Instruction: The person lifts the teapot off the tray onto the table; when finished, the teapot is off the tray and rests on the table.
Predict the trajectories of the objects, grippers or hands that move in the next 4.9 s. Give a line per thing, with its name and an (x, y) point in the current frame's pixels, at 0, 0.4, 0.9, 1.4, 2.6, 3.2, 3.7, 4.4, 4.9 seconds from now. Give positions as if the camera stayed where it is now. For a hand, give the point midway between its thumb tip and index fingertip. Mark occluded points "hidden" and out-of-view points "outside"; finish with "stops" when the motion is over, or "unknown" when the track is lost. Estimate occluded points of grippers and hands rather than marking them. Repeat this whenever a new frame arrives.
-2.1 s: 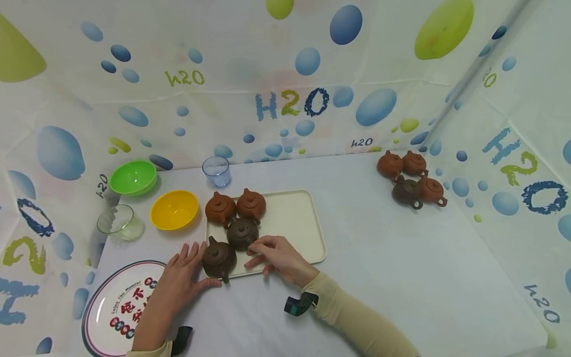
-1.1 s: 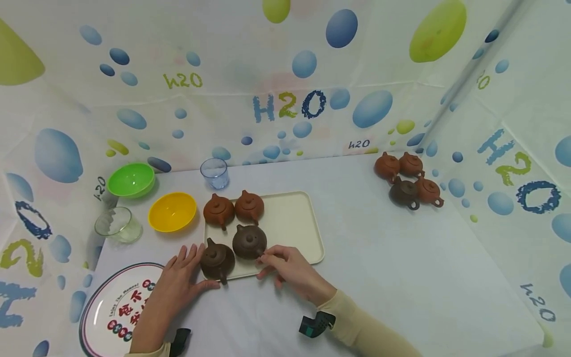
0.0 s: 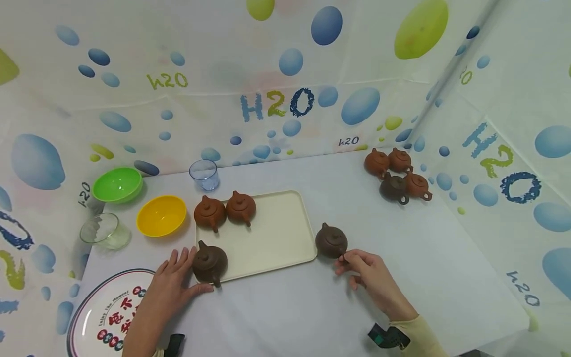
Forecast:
dark brown clay teapot: (331, 241) (344, 210) (351, 173) (354, 166) stops
right hand: (333, 257) (346, 224) (351, 181) (353, 172) (337, 192) (299, 212) (266, 244) (205, 287) (199, 281)

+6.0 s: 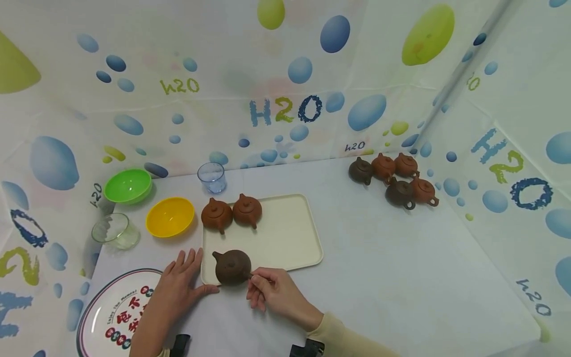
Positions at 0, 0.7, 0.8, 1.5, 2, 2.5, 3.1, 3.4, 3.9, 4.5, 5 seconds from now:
dark brown clay teapot: (233, 267) (303, 250) (316, 243) (371, 203) (376, 196) stops
right hand: (242, 285) (311, 268) (323, 262) (371, 218) (376, 207) (373, 207) (381, 208) (375, 208) (334, 208) (275, 221) (243, 225)

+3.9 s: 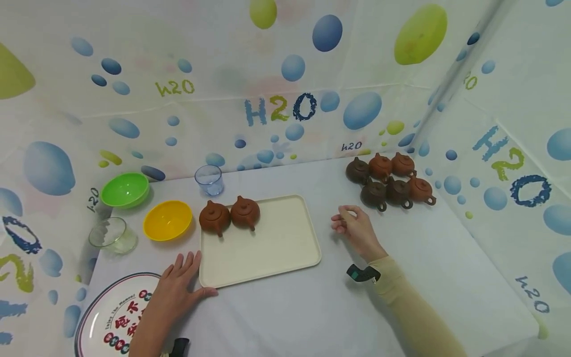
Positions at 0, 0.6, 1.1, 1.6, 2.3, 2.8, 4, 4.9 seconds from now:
reddish brown clay teapot: (244, 212) (244, 212) (244, 212) (244, 212) (244, 211) (253, 211) (288, 234) (327, 190)
right hand: (333, 208) (273, 222) (240, 226) (240, 225) (242, 225) (252, 227) (289, 251) (325, 202)

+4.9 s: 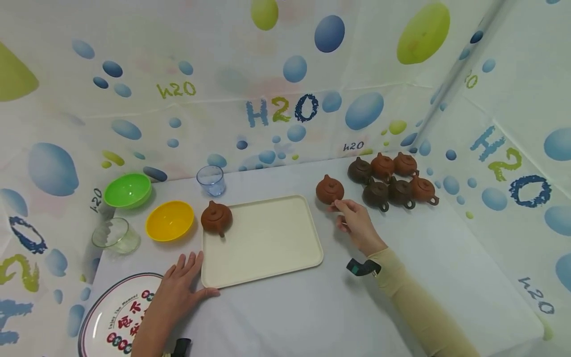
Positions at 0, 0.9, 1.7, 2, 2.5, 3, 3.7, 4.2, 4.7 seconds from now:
reddish brown clay teapot: (329, 190) (330, 165) (334, 171) stops
right hand: (327, 203) (327, 174) (338, 181) (331, 185) (298, 191) (256, 214) (205, 231) stops

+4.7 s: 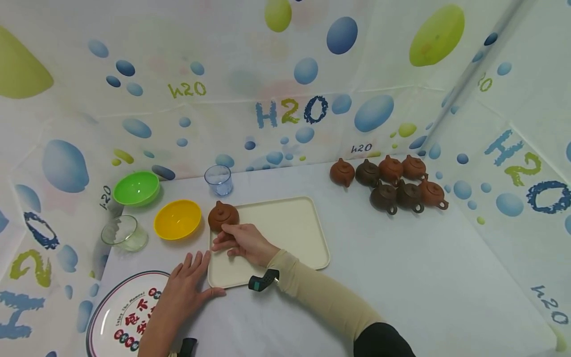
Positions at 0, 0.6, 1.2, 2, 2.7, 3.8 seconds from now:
reddish brown clay teapot: (223, 217) (223, 218) (228, 219) (249, 242) (306, 262) (359, 197)
right hand: (212, 233) (212, 234) (218, 235) (247, 264) (308, 284) (356, 208)

